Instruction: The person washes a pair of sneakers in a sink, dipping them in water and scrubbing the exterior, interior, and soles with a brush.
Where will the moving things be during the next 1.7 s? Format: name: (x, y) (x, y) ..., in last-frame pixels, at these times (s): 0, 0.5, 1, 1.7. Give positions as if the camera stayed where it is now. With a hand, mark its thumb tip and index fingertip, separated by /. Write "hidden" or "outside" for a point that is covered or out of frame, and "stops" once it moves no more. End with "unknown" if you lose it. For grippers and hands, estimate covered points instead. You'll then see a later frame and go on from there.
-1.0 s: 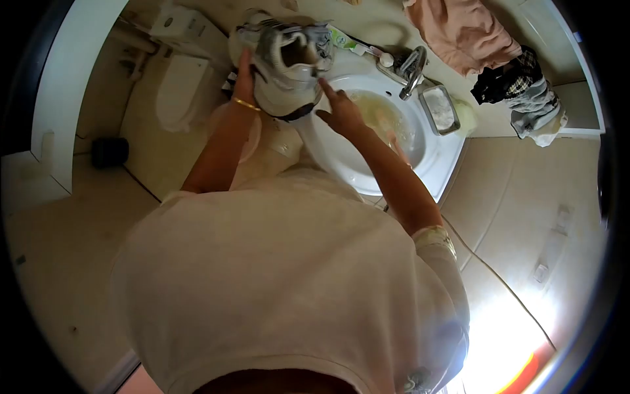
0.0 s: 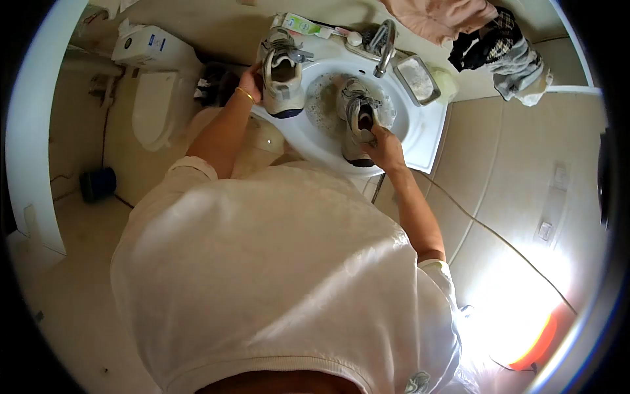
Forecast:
left hand: (260, 60)/(275, 63) (246, 53)/(238, 53) (366, 105)/(363, 110) (367, 95)/(363, 96)
right hand: (365, 146)/(372, 136) (356, 128)/(366, 116) (367, 119)/(369, 109) (422, 179)/(425, 169)

